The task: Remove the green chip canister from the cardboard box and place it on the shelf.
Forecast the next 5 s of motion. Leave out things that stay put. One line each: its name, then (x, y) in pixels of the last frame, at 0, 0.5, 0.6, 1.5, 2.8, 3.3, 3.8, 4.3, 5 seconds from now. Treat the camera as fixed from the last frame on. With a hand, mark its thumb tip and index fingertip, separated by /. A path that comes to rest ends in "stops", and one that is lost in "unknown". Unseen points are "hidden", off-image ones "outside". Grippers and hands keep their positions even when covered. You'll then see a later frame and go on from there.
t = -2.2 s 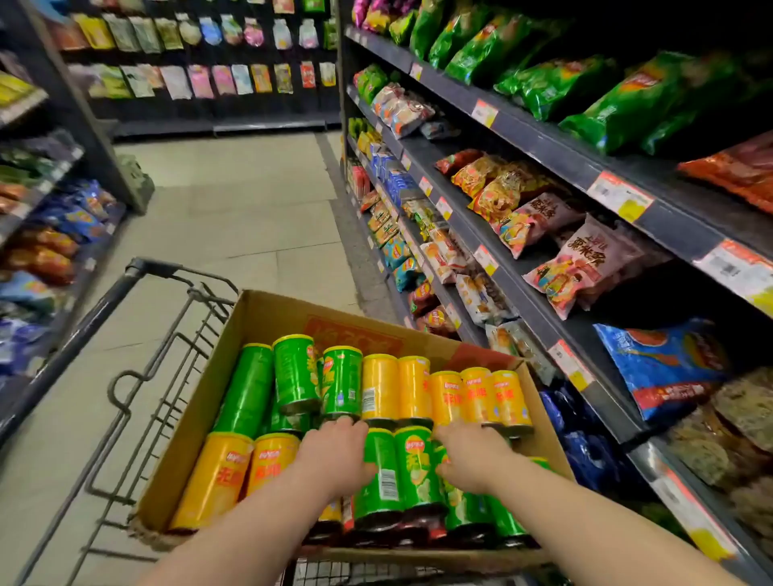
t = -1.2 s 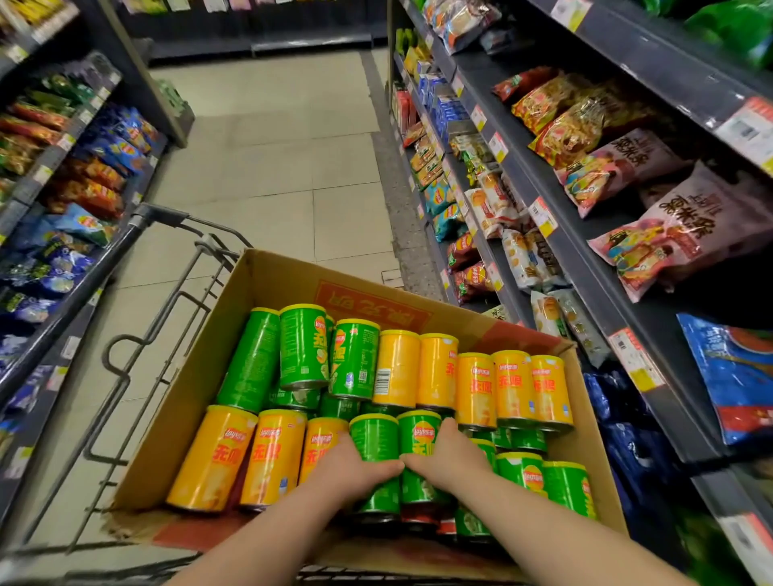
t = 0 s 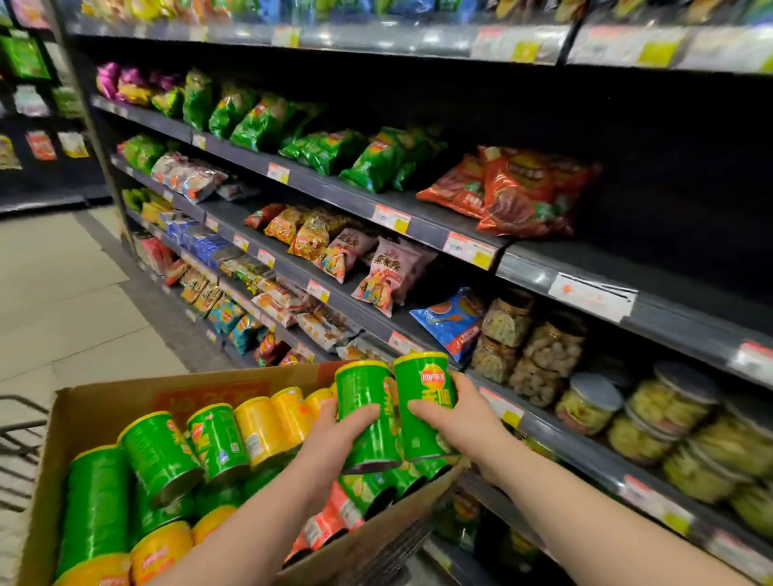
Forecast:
green chip canister: (426, 405) (557, 348) (590, 323) (674, 238) (630, 211) stops
green chip canister: (367, 414) (482, 359) (510, 341) (598, 239) (612, 219) (676, 244) (664, 235) (657, 233) (661, 228)
left hand: (387, 406)/(369, 395) (492, 350)/(487, 342) (517, 333)/(513, 328) (616, 230)/(604, 223) (641, 217)/(609, 199) (625, 271)/(607, 256) (618, 272)/(604, 256) (615, 271)/(602, 258) (597, 273)/(566, 270)
right hand: (410, 401)/(432, 377) (539, 343)/(561, 318) (572, 319)/(591, 297) (651, 241)/(678, 224) (641, 219)/(625, 199) (664, 252)/(695, 234) (651, 246)/(680, 231) (644, 252)/(669, 242) (601, 265)/(593, 253)

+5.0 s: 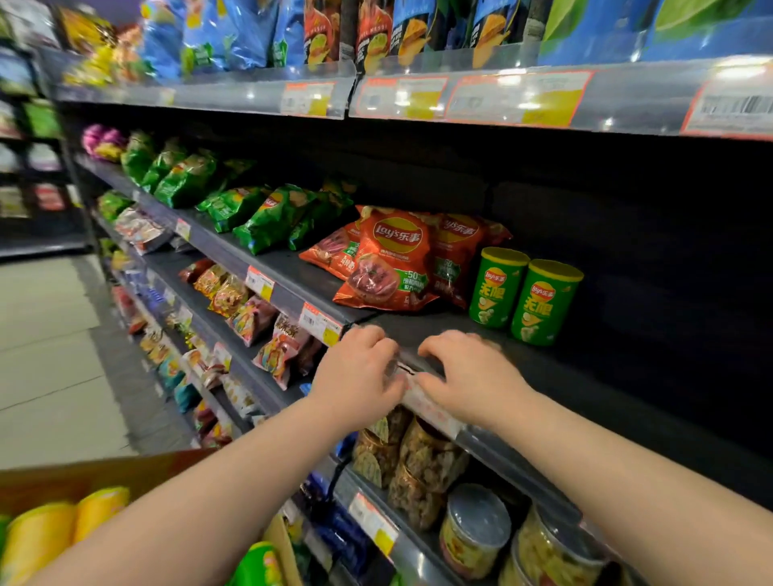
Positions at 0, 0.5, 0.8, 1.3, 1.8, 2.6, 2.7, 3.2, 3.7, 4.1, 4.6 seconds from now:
green chip canister: hidden outside outside outside outside outside outside outside outside (208, 553) (284, 504)
green chip canister: hidden hidden outside outside outside outside outside outside outside (144, 554) (218, 488)
left hand: (408, 375)/(391, 364) (303, 478)/(290, 454) (221, 540)/(211, 508) outside outside outside outside outside outside (155, 549)/(144, 506) (224, 493)/(222, 449)
right hand: (408, 365)/(413, 346) (317, 469)/(321, 447) (257, 515)/(265, 490) outside/(136, 574) outside outside outside outside outside/(215, 553) (184, 552)/(241, 507) (256, 498)/(325, 449)

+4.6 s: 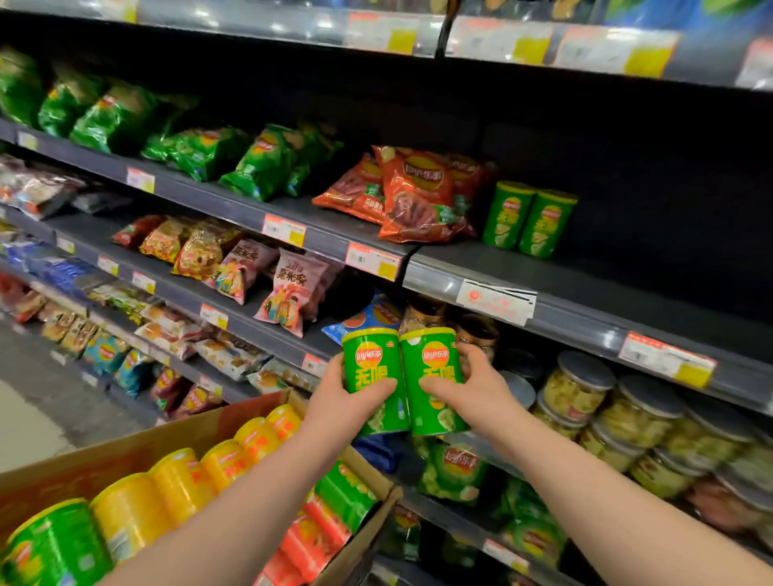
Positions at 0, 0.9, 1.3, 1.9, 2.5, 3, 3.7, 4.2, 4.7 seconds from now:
green chip canister: (434, 381) (517, 239) (507, 225) stops
green chip canister: (376, 381) (456, 257) (456, 243) (488, 236) (551, 244) (550, 235) stops
left hand: (393, 379)/(368, 352) (480, 253)/(461, 235) (480, 240)/(461, 219) (515, 233)/(496, 206) (525, 275)/(493, 266) (516, 279)/(492, 266) (511, 300)/(496, 261) (438, 371)/(426, 336) (336, 469)/(322, 432)
right hand: (418, 378)/(447, 340) (510, 240)/(537, 215) (494, 234)/(523, 219) (505, 245)/(499, 211) (544, 262)/(566, 232) (544, 252)/(564, 228) (534, 265)/(541, 253) (464, 347)/(460, 332) (397, 433)/(396, 410)

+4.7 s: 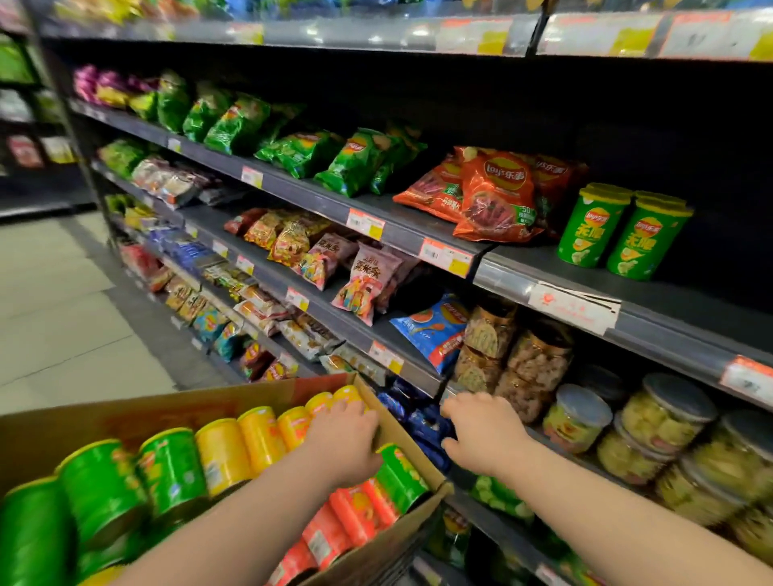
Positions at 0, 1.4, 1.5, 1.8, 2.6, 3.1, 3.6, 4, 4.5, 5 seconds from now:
green chip canister: (399, 477) (398, 477) (393, 479) (376, 487) (363, 472) (337, 456) (379, 432) (475, 384) (602, 289) (655, 250)
green chip canister: (173, 475) (173, 475) (173, 475) (173, 475) (171, 485) (218, 444) (301, 414) (392, 373) (522, 272) (590, 227)
left hand: (381, 453)/(372, 418) (263, 506)/(248, 483) (258, 499)/(237, 477) (227, 481)/(191, 451) (200, 481)/(131, 515) (250, 455)/(184, 450) (331, 430)/(294, 399) (417, 381)/(388, 350) (535, 291)/(509, 253) (600, 247)/(568, 210)
right hand: (443, 429)/(444, 408) (389, 476)/(392, 458) (383, 482)/(386, 460) (367, 508)/(377, 466) (353, 492)/(356, 454) (324, 475)/(344, 425) (361, 444)/(394, 399) (455, 392)/(493, 349) (576, 296)/(621, 260) (623, 260)/(676, 241)

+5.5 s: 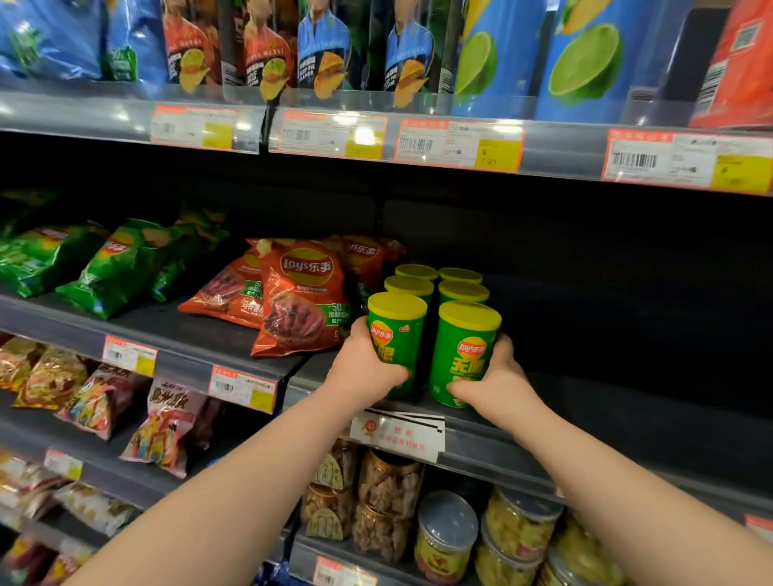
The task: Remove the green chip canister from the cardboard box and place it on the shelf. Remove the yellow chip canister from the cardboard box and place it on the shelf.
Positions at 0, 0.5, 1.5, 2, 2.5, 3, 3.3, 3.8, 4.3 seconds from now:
green chip canister: (464, 354) (461, 350) (461, 340) (457, 337) (459, 329) (467, 320) stops
green chip canister: (395, 343) (397, 340) (403, 328) (403, 323) (404, 322) (399, 327) stops
left hand: (408, 373)/(379, 325) (413, 366)/(382, 323) (413, 353)/(387, 313) (413, 346)/(385, 309) (396, 364)/(381, 335) (327, 467)/(317, 426) (235, 583)/(228, 526) outside outside
right hand: (446, 385)/(482, 331) (443, 377)/(477, 337) (444, 363)/(475, 333) (441, 357)/(475, 328) (444, 365)/(469, 342) (371, 468)/(375, 426) (303, 557)/(315, 513) outside outside

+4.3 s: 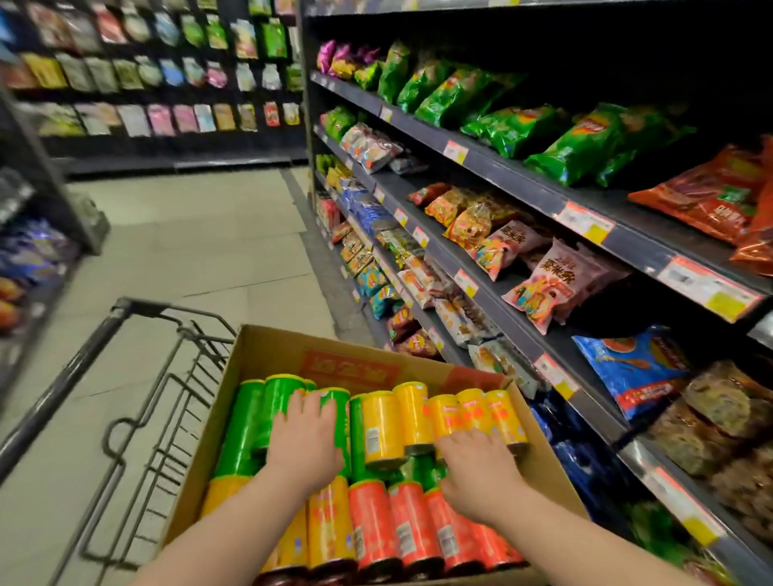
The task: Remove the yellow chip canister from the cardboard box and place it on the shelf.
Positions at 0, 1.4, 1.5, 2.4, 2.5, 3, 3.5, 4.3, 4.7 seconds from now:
green chip canister: (279, 407) (458, 417) (466, 421) (489, 436) (496, 438) (657, 457) outside outside outside
yellow chip canister: (382, 428) (382, 428) (381, 416) (414, 423) (426, 424) (548, 437) outside outside outside
left hand: (340, 442)/(330, 391) (442, 415)/(412, 396) (413, 412)/(377, 396) (434, 426)/(406, 408) (455, 429)/(419, 409) (586, 448)/(532, 404) outside/(753, 391) outside outside
right hand: (443, 466)/(438, 437) (446, 419)/(456, 405) (454, 423)/(465, 408) (475, 440)/(491, 416) (480, 441)/(497, 419) (627, 456)/(668, 438) outside outside outside

